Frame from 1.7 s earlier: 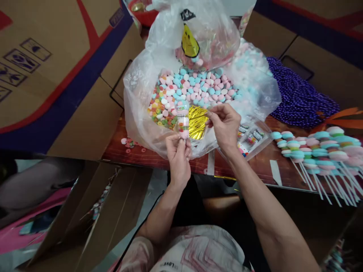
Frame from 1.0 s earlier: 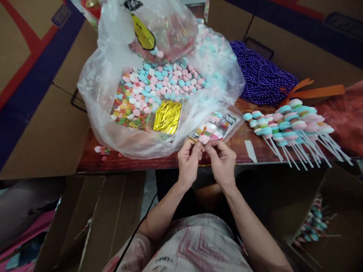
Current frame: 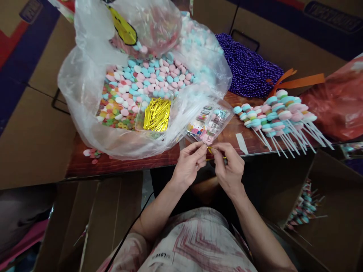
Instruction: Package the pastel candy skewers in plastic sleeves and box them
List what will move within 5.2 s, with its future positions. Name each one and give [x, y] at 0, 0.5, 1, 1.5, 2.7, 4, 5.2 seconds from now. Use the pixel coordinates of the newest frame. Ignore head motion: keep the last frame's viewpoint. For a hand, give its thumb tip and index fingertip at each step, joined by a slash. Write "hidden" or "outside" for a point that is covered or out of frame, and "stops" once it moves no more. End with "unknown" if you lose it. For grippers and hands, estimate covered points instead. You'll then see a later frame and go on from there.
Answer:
wrapped pastel candy skewer: [213, 128] [233, 131] [248, 149] [350, 197] hidden hidden hidden
gold twist tie: [214, 153] [231, 155] hidden hidden hidden hidden hidden
clear printed plastic sleeve: hidden hidden hidden [203, 121] [241, 155] [221, 163] [213, 138]
left hand: [211, 146]/[208, 146] [229, 152]/[229, 151] [257, 167]/[253, 179] [202, 125]/[206, 120] [229, 146]/[231, 154] [223, 157]/[221, 169] [204, 130]/[202, 133]
right hand: [216, 150]/[211, 150] [227, 157]/[222, 158] [258, 173]/[252, 172] [318, 196]/[310, 200] [236, 160]/[231, 162] [244, 164]/[239, 175] [258, 132]/[259, 131]

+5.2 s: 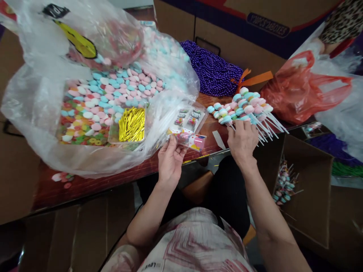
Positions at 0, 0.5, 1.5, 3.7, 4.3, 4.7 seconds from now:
clear printed plastic sleeve: [187, 139] [171, 134] [168, 134] [177, 141] [176, 140] [179, 140]
pastel candy skewer, blue base: [228, 119] [214, 127] [209, 143] [196, 149] [191, 148] [192, 147]
left hand: [176, 133]/[176, 135] [154, 125]/[159, 131] [155, 125]/[160, 130] [172, 133]/[176, 137] [184, 138]/[182, 140] [188, 139]/[186, 138]
right hand: [229, 126]/[231, 126] [222, 144]/[218, 147] [221, 159]/[219, 159] [213, 164]/[208, 165] [208, 163]/[202, 161] [210, 162]/[202, 162]

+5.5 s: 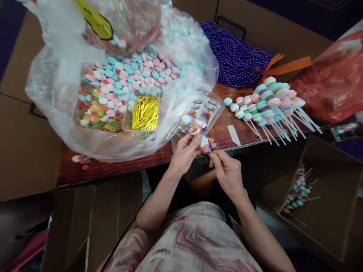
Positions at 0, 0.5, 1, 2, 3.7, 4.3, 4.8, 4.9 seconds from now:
clear printed plastic sleeve: [195, 133] [185, 132] [173, 131] [154, 127] [189, 124] [212, 133] [224, 128] [230, 130]
pastel candy skewer, blue base: [196, 134] [184, 130] [172, 128] [154, 127] [189, 124] [212, 133] [224, 128] [230, 130]
gold twist tie: hidden hidden hidden hidden [178, 139] [204, 151] [220, 152] [225, 156]
left hand: [204, 135]/[205, 136] [192, 136]/[197, 132] [184, 139]/[190, 135] [168, 138]/[178, 135] unknown
right hand: [212, 155]/[209, 162] [202, 152]/[199, 162] [190, 151]/[187, 161] [174, 140]/[177, 151] [182, 142]/[189, 148] [207, 149]/[210, 154] [224, 154]/[217, 150] [228, 155]/[221, 151]

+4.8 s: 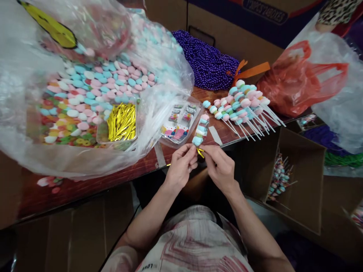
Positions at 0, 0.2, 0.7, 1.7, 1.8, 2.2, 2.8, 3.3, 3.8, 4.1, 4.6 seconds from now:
clear printed plastic sleeve: [201, 130] [207, 131] [219, 172] hidden hidden hidden hidden hidden hidden hidden hidden
pastel candy skewer, blue base: [201, 130] [207, 131] [219, 172] hidden hidden hidden hidden hidden hidden hidden hidden
clear printed plastic sleeve: hidden hidden hidden hidden hidden [173, 118] [206, 144] [207, 150] [204, 147] [199, 149] [197, 141]
left hand: [202, 147]/[196, 151] [208, 148]/[201, 152] [223, 152]/[228, 163] [192, 135]/[196, 132] [180, 127]/[183, 123] [171, 119]/[171, 124] [200, 145]/[201, 154] [211, 147]/[206, 146] [206, 144]/[202, 147] [204, 143]/[200, 147] [194, 132]/[189, 138]
right hand: [204, 155]/[197, 152] [208, 155]/[201, 152] [231, 163]/[229, 166] [266, 178]/[267, 183] [257, 175]/[258, 177] [216, 159]/[214, 158] [209, 143]/[207, 146] [220, 150]/[217, 156] [217, 146]/[215, 152] [219, 143]/[216, 155] [222, 131]/[224, 149]

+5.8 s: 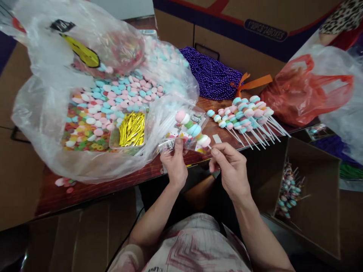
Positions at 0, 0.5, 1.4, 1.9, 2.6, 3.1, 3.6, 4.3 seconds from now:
pastel candy skewer, pink ends: [193, 129] [190, 130] [206, 151] [198, 153] [190, 152] [187, 151] [184, 149] [180, 148]
left hand: [181, 138]/[181, 139] [183, 142]/[180, 147] [164, 132]/[166, 140] [173, 136]/[174, 139] [183, 140]/[185, 140] [181, 141]/[185, 140] [184, 144]/[189, 146] [183, 145]/[187, 147]
right hand: [211, 148]/[209, 153] [208, 148]/[205, 151] [229, 165]/[225, 167] [217, 166]/[215, 168] [204, 170]/[203, 176] [200, 169]/[197, 174] [196, 164]/[193, 171] [192, 160]/[192, 170]

